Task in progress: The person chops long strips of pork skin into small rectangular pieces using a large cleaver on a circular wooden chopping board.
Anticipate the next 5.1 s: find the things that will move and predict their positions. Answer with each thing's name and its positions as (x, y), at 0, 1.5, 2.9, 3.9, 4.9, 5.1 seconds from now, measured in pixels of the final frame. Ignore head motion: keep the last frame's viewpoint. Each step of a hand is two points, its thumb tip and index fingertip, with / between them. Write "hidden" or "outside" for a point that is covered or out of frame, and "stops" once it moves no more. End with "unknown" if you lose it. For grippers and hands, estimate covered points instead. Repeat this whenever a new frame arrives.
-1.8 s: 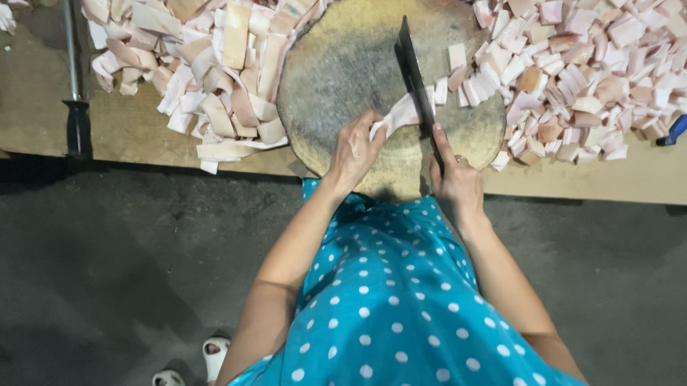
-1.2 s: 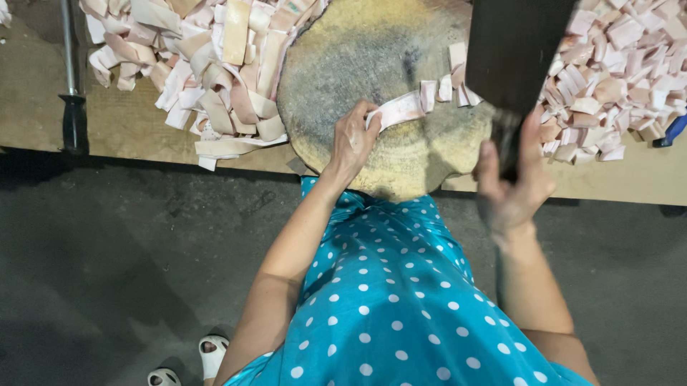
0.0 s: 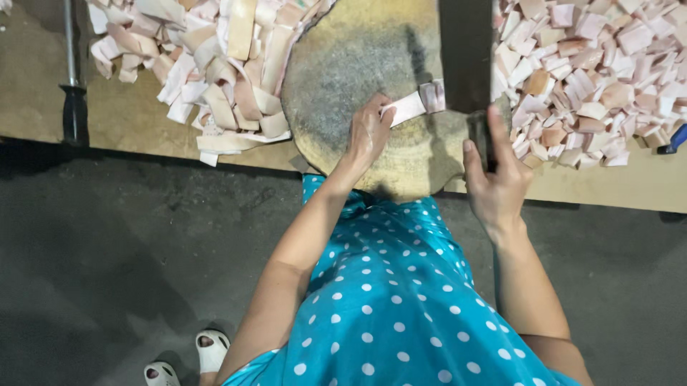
large cleaver: (468, 64) (381, 106) (484, 62) (448, 64) (406, 91) (435, 64)
long narrow pork skin strip: hidden (221, 72) (387, 111) (384, 118) (390, 115) (393, 116)
left hand: (391, 109)/(387, 103) (259, 91)/(236, 81) (347, 120)/(343, 116) (361, 122)/(359, 116) (378, 115)/(376, 111) (381, 111)/(381, 105)
right hand: (467, 148)/(491, 115) (419, 177)/(425, 145) (469, 142)/(496, 113) (459, 142)/(475, 105) (429, 159)/(436, 124) (448, 154)/(465, 119)

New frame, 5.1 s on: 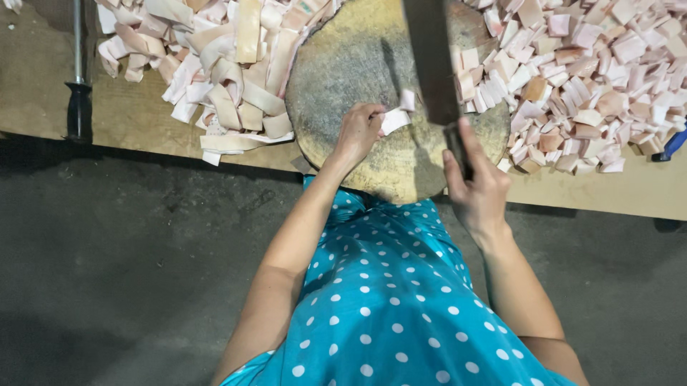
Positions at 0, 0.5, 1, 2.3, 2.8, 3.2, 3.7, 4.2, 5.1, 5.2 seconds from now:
large cleaver: (435, 70) (404, 82) (374, 116) (412, 76) (414, 70) (439, 69) (418, 69) (383, 86) (460, 87) (457, 85)
pale pink pork skin strip: hidden hidden (272, 117) (383, 112) (382, 114) (380, 114) (381, 113) (369, 120) hidden hidden
jagged white pork skin strip: (242, 142) (242, 142) (242, 142) (242, 142) (242, 142) (242, 142) (242, 142) (242, 142) (227, 110) (267, 84)
left hand: (381, 116)/(381, 110) (372, 123)/(373, 112) (277, 126)/(271, 107) (359, 116)/(355, 110) (362, 116)/(358, 111) (367, 116)/(364, 111) (367, 112)/(367, 107) (360, 118)/(358, 107) (249, 104)/(241, 89) (276, 93)/(269, 74)
right hand: (446, 157)/(463, 123) (430, 153)/(439, 118) (411, 178)/(414, 147) (437, 150)/(447, 116) (434, 148)/(448, 118) (448, 151)/(466, 118) (436, 152)/(448, 117) (415, 152)/(422, 117) (469, 159)/(486, 127) (466, 159)/(484, 124)

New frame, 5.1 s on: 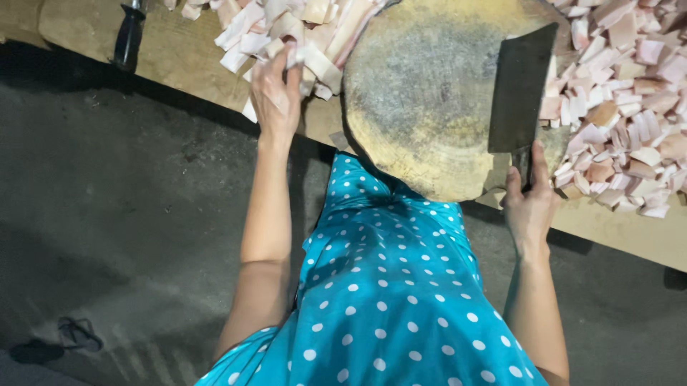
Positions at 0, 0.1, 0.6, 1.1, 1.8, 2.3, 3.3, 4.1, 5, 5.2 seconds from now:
large cleaver: (521, 94) (518, 92) (515, 88) (530, 76) (556, 72) (520, 70) (464, 74) (509, 68) (430, 78) (447, 78)
jagged white pork skin strip: (274, 70) (324, 50) (449, 115) (427, 106) (426, 110) (422, 108) (421, 106) (429, 107) (421, 111) (417, 110)
left hand: (298, 69)/(293, 51) (331, 62)/(329, 40) (412, 112)/(404, 96) (383, 110)/(377, 102) (392, 118)/(387, 112) (397, 116)/(391, 109) (408, 112)/(403, 104) (415, 107)/(417, 97) (407, 104)/(407, 91) (417, 107)/(415, 96)
right hand: (511, 170)/(538, 142) (508, 170)/(536, 138) (500, 175)/(532, 134) (516, 159)/(550, 126) (526, 150)/(564, 117) (511, 152)/(540, 121) (472, 155)/(490, 120) (499, 154)/(528, 121) (447, 157)/(458, 122) (463, 151)/(482, 117)

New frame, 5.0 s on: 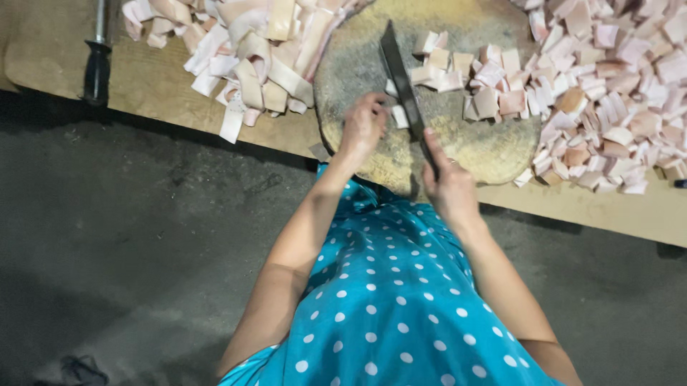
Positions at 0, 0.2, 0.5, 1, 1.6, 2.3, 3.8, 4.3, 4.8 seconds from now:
large cleaver: (403, 84) (419, 82) (489, 65) (408, 82) (399, 85) (483, 78) (468, 66) (498, 67) (488, 69)
cream pork skin strip: (291, 81) (291, 81) (291, 81) (291, 81) (294, 80) (345, 52) (412, 112) stops
left hand: (385, 110)/(384, 98) (395, 112)/(392, 102) (396, 118)/(391, 113) (395, 109)/(389, 97) (305, 93)/(294, 72) (318, 63)/(323, 53) (390, 113)/(386, 109) (400, 113)/(395, 109) (401, 112)/(401, 107)
right hand: (428, 159)/(435, 124) (443, 152)/(457, 117) (484, 144)/(511, 110) (430, 160)/(438, 124) (430, 172)/(440, 139) (487, 162)/(511, 120) (466, 149)/(486, 117) (481, 150)/(512, 122) (481, 158)/(511, 126)

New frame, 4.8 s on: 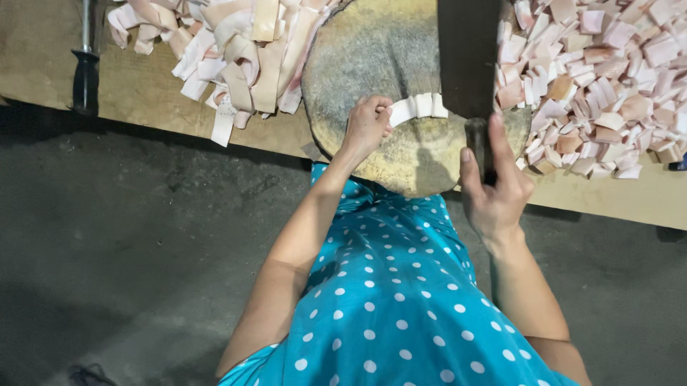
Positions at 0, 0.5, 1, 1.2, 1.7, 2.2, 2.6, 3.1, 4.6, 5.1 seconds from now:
large cleaver: (469, 64) (423, 67) (405, 108) (466, 89) (456, 75) (430, 58) (479, 63) (460, 64) (456, 86) (453, 64)
yellowish pork skin strip: (265, 19) (265, 19) (261, 7) (257, 7) (405, 101) (408, 103) (405, 105) (407, 107) hidden hidden
pale pink pork skin strip: hidden hidden hidden hidden hidden hidden hidden hidden (315, 16) (388, 107)
left hand: (389, 110)/(389, 105) (372, 109)/(374, 100) (268, 37)/(256, 12) (265, 20)/(255, 9) (391, 108)/(395, 100) (385, 107)/(381, 100) (389, 108)/(386, 101) (394, 107)/(393, 104) (306, 14)/(316, 12) (359, 114)/(355, 110)
right hand: (467, 154)/(495, 121) (440, 154)/(455, 118) (437, 179)/(443, 150) (473, 167)/(491, 133) (462, 154)/(482, 117) (444, 143)/(455, 110) (471, 141)/(499, 110) (466, 147)/(490, 113) (467, 162)/(487, 127) (463, 150)/(483, 115)

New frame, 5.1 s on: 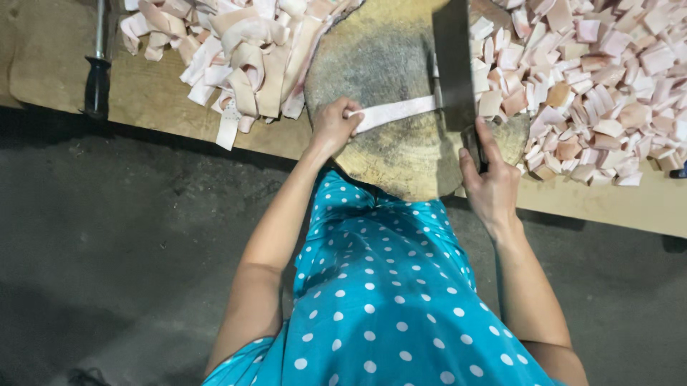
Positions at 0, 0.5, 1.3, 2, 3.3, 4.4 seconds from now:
large cleaver: (455, 70) (424, 76) (461, 61) (390, 71) (458, 55) (549, 46)
wide pork skin strip: hidden hidden hidden hidden (291, 69) (269, 22)
left hand: (363, 117)/(359, 113) (361, 121)/(357, 118) (370, 118)/(367, 113) (368, 114)/(365, 106) (302, 73)/(294, 60) (278, 37)/(258, 10)
right hand: (465, 154)/(484, 119) (444, 154)/(454, 117) (453, 145)/(481, 113) (410, 162)/(417, 130) (468, 148)/(474, 108) (514, 150)/(548, 116)

